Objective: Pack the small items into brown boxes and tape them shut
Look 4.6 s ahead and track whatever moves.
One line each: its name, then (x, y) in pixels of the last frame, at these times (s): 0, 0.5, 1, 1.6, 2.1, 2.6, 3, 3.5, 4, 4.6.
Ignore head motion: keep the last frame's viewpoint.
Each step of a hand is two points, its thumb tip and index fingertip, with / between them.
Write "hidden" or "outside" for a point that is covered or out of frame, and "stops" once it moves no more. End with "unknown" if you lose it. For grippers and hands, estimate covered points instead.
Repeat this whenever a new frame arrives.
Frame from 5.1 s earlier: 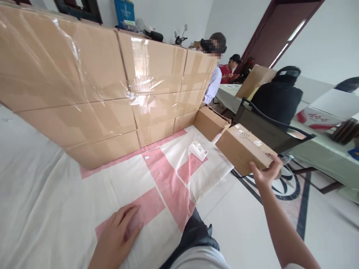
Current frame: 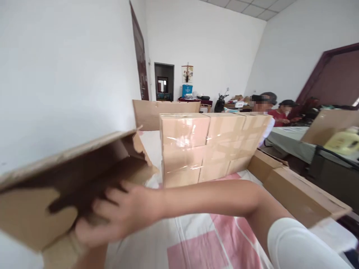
small brown cardboard box with tape remnants: (79, 191) (215, 224) (237, 227) (223, 217) (224, 216) (223, 211) (223, 209) (217, 221) (210, 215) (215, 216)
purple tissue pack: (126, 160) (161, 183) (217, 219) (222, 221) (220, 218) (218, 215) (217, 206) (227, 212) (220, 207) hidden
right hand: (100, 219)/(84, 224) (221, 268)/(213, 250) (271, 233)/(249, 218) (267, 225)/(242, 217) (264, 223)/(241, 216) (263, 224)/(240, 216) (260, 224)/(241, 215) (250, 230)/(237, 213) (250, 226)/(243, 218) (243, 212)/(231, 195)

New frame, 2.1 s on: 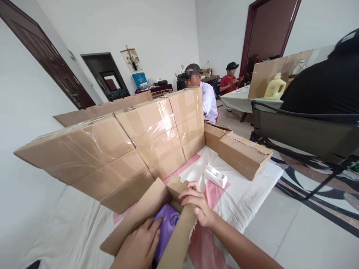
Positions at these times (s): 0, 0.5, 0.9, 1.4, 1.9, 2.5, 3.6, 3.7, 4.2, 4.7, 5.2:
small brown cardboard box with tape remnants: (154, 228) (153, 223) (154, 219) (153, 233) (144, 231) (152, 228) (154, 228) (154, 231) (153, 232) stops
purple tissue pack: (163, 222) (166, 217) (157, 213) (162, 218) (153, 217) hidden hidden hidden hidden hidden hidden
right hand: (194, 213)/(182, 210) (193, 216)/(181, 211) (191, 216)/(181, 210) (188, 224)/(180, 207) (182, 224)/(181, 213) (178, 209)/(173, 191) (217, 173)/(221, 176) (216, 175)/(221, 176) (214, 174)/(220, 176) (214, 170)/(220, 172) (214, 173)/(225, 174)

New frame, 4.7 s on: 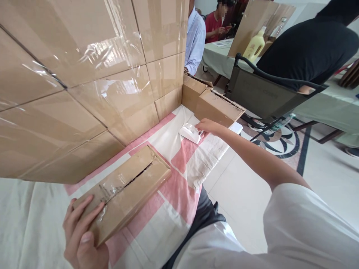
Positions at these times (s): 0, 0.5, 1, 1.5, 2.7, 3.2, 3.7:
small brown cardboard box with tape remnants: (125, 194) (124, 193) (125, 191) (126, 192) (129, 192) (128, 188) (127, 185)
left hand: (90, 228)/(101, 202) (88, 227)/(101, 203) (88, 229)/(103, 204) (88, 229)/(104, 205) (83, 231)/(105, 207) unknown
right hand: (192, 128)/(197, 130) (191, 131)/(203, 131) (198, 134)/(212, 136) (195, 136)/(211, 136) (200, 137)/(208, 143) stops

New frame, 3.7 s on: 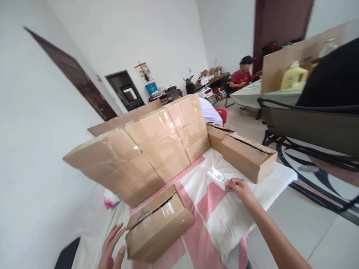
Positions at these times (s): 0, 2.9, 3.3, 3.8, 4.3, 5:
right hand: (226, 183)/(235, 190) (200, 240)/(198, 245) unknown

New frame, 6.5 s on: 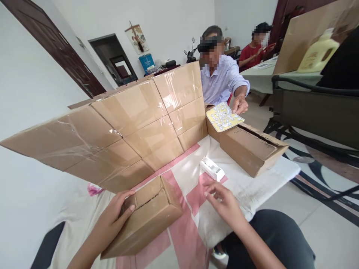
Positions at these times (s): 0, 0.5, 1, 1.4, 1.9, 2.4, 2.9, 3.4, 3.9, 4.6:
small brown cardboard box with tape remnants: (144, 214) (149, 211) (147, 215) (147, 216) (147, 216) (148, 216) (151, 214) (151, 212) (152, 215) (152, 216)
yellow sticker sheet: (224, 117) (224, 117) (213, 125) (206, 148) (187, 173) (184, 173) (188, 174) (186, 170) stops
right hand: (205, 192)/(209, 198) (220, 129)/(220, 134) (217, 127)/(217, 133) (211, 152)/(215, 156) (186, 183)/(189, 197) (182, 175)/(180, 170) (177, 170)/(178, 162) (175, 167)/(178, 159) (174, 167)/(177, 163) (186, 158)/(184, 156)

